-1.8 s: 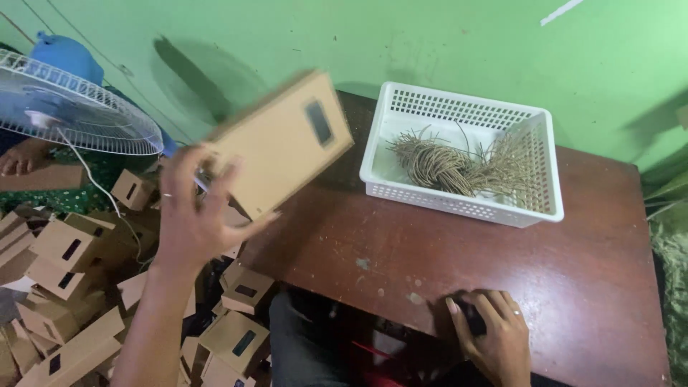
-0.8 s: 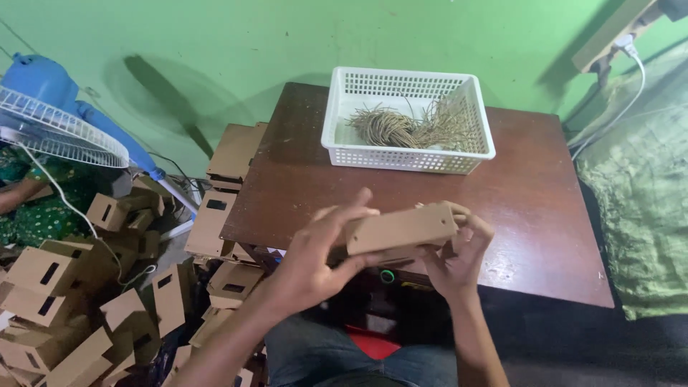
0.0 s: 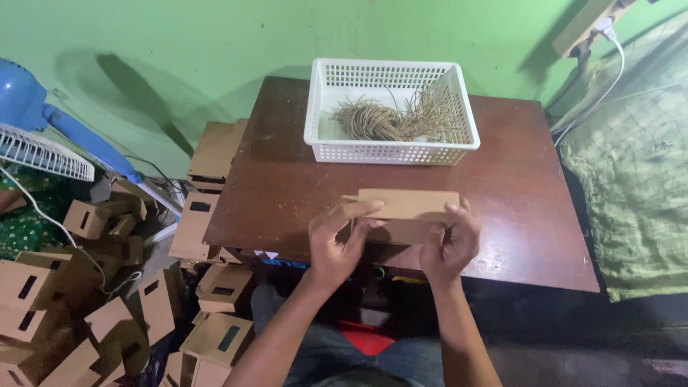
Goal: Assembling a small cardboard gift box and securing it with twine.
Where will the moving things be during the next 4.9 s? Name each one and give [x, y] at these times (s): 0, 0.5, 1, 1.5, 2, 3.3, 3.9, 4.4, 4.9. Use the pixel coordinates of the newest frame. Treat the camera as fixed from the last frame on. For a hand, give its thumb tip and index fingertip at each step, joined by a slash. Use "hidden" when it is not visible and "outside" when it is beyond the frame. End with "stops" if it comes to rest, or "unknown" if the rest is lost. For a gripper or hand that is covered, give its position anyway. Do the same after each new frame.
small brown cardboard gift box: [404, 215] [403, 224] [403, 221] [393, 216] [374, 219] stops
bundle of twine pieces: [385, 120] [385, 120] [385, 120] [385, 120] [385, 120] [385, 120] [370, 124] [373, 127] [378, 132]
left hand: [386, 218]/[382, 210] [398, 221]/[382, 215] [400, 214]/[394, 223] [383, 217]/[379, 212] [362, 220]/[358, 220] [364, 221]/[357, 222] [363, 225]/[357, 222] [366, 223]/[358, 220] [367, 221]/[360, 217]
right hand: [439, 228]/[451, 210] [424, 222]/[422, 219] [443, 222]/[430, 216] [475, 208]/[417, 201] [403, 118]/[391, 113] [398, 136]/[401, 139] [396, 77]/[391, 81] unknown

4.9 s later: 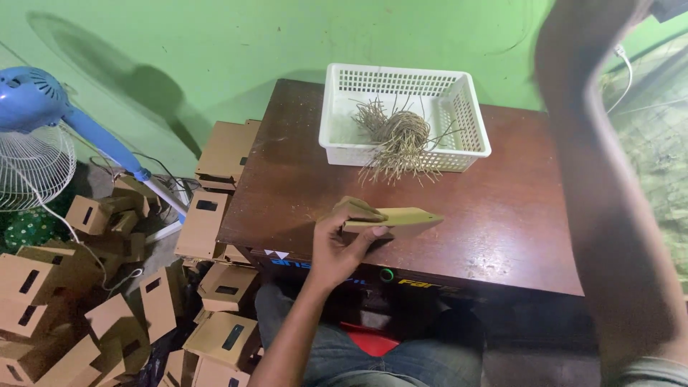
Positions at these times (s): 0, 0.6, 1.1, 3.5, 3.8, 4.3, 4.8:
small brown cardboard gift box: [396, 221] [397, 225] [403, 223] [388, 210] [391, 208] [397, 204] [403, 200]
bundle of twine pieces: [401, 137] [418, 112] [426, 113] stops
left hand: [387, 223]/[380, 219] [387, 229]/[380, 225] [397, 231]/[391, 220] [365, 198]/[347, 182] [368, 197]/[354, 197] [372, 204]/[365, 200] [374, 205]/[367, 204]

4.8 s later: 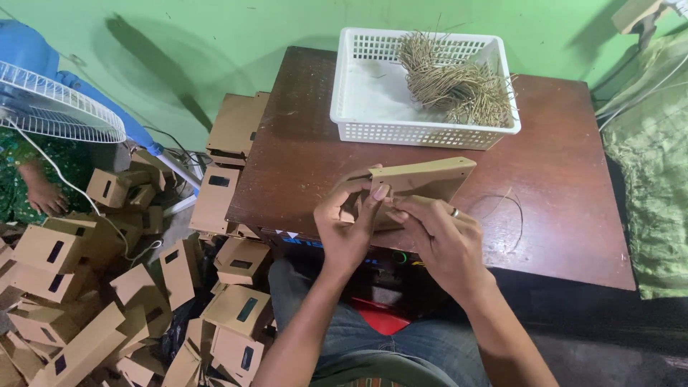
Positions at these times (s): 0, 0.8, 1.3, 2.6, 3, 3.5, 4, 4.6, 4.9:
single strand of twine: [516, 210] [507, 225] [506, 226] [417, 264] [432, 277] [442, 281] [409, 211] [376, 199] [410, 219]
left hand: [385, 189]/[378, 188] [384, 192]/[380, 187] [384, 193]/[381, 188] [391, 198]/[385, 192] [382, 203]/[379, 192] [368, 193]/[372, 200] [344, 196]/[349, 201] [247, 183]/[267, 171] [394, 230]/[346, 162]
right hand: [400, 208]/[398, 204] [405, 192]/[402, 199] [407, 196]/[397, 204] [400, 193]/[400, 200] [385, 200]/[402, 198] [385, 207]/[395, 179] [392, 215]/[396, 167] [401, 210]/[392, 190] [405, 211]/[391, 183]

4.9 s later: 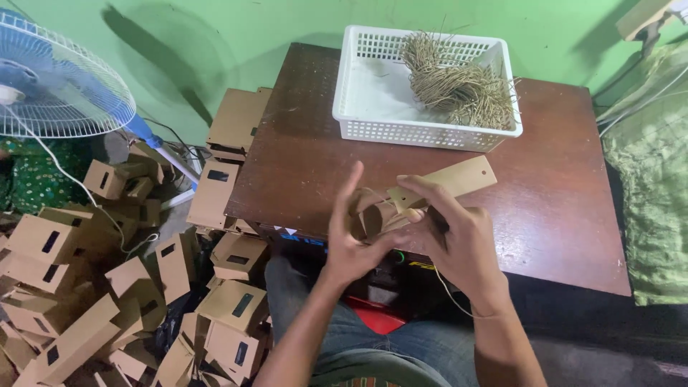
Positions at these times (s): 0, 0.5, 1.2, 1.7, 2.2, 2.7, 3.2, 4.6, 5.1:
small brown cardboard gift box: [424, 196] [414, 195] [410, 193] [409, 193] [409, 191] [405, 199] [390, 193] [401, 214] [408, 217]
single strand of twine: [414, 220] [423, 235] [432, 256] [429, 255] [376, 248] [368, 253] [417, 195] [425, 211] [430, 215]
left hand: [397, 232]/[351, 161] [391, 211]/[375, 195] [390, 210]/[389, 199] [397, 204]/[391, 188] [383, 197]/[383, 189] [403, 199]/[386, 186] [382, 185]/[376, 184] [389, 191]/[380, 195] [399, 201]/[387, 204]
right hand: [409, 212]/[397, 184] [424, 204]/[419, 180] [422, 204]/[416, 180] [423, 204]/[424, 173] [441, 196]/[451, 177] [446, 190]/[447, 191] [462, 214]/[460, 216] [459, 204]/[457, 210] [461, 201]/[458, 206]

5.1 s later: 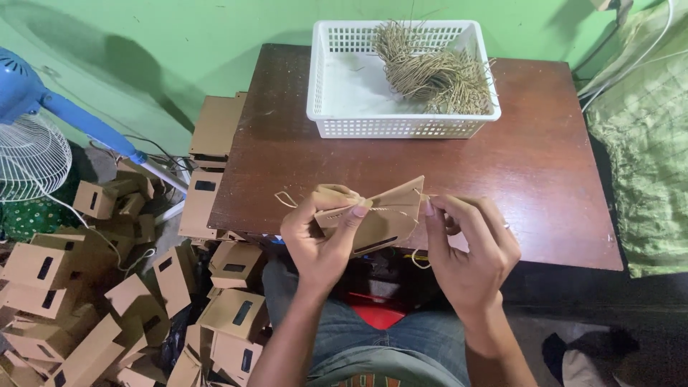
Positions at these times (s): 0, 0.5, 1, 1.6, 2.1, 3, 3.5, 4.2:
small brown cardboard gift box: [380, 217] [381, 218] [384, 219] [346, 211] [334, 215] [345, 217] [344, 215] [340, 211]
single strand of twine: [402, 213] [407, 224] [424, 268] [304, 232] [318, 215] [424, 211] [423, 215] [408, 219]
left hand: [369, 201]/[357, 205] [373, 207]/[361, 210] [375, 222]/[364, 222] [387, 247]/[382, 261] [378, 258]/[380, 261] [407, 273]/[395, 267] [408, 272]/[396, 268] [411, 266]/[399, 255]
right hand: [432, 196]/[429, 200] [436, 200]/[426, 210] [426, 204]/[447, 203] [443, 208]/[440, 219] [665, 203]/[679, 197] [413, 259]/[411, 256] [412, 258]/[411, 255] [411, 248]/[416, 252]

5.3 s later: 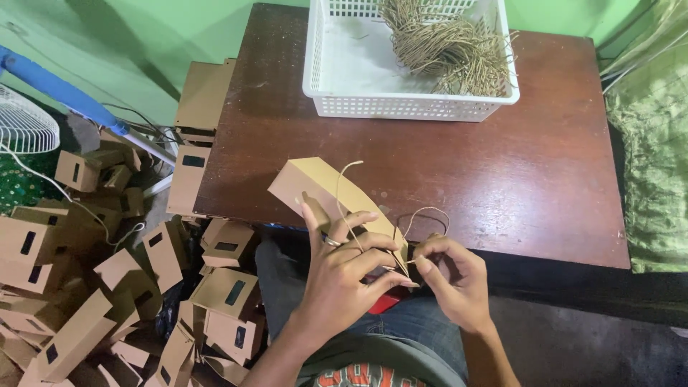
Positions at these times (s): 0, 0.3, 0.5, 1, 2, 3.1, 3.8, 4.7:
single strand of twine: [415, 215] [416, 214] [416, 212] [416, 210] [414, 217] [419, 220] [424, 211] [333, 230]
left hand: [415, 277]/[397, 269] [415, 279]/[392, 276] [414, 284]/[389, 275] [414, 285]/[390, 280] [406, 285]/[393, 276] [408, 287]/[392, 280] [388, 266]/[387, 260] [394, 254]/[396, 258]
right hand: [417, 258]/[417, 260] [413, 257]/[414, 264] [420, 256]/[418, 269] [415, 263]/[414, 262] [404, 262]/[412, 267] [396, 270]/[400, 265] [400, 266]/[398, 260] [398, 260]/[388, 279]

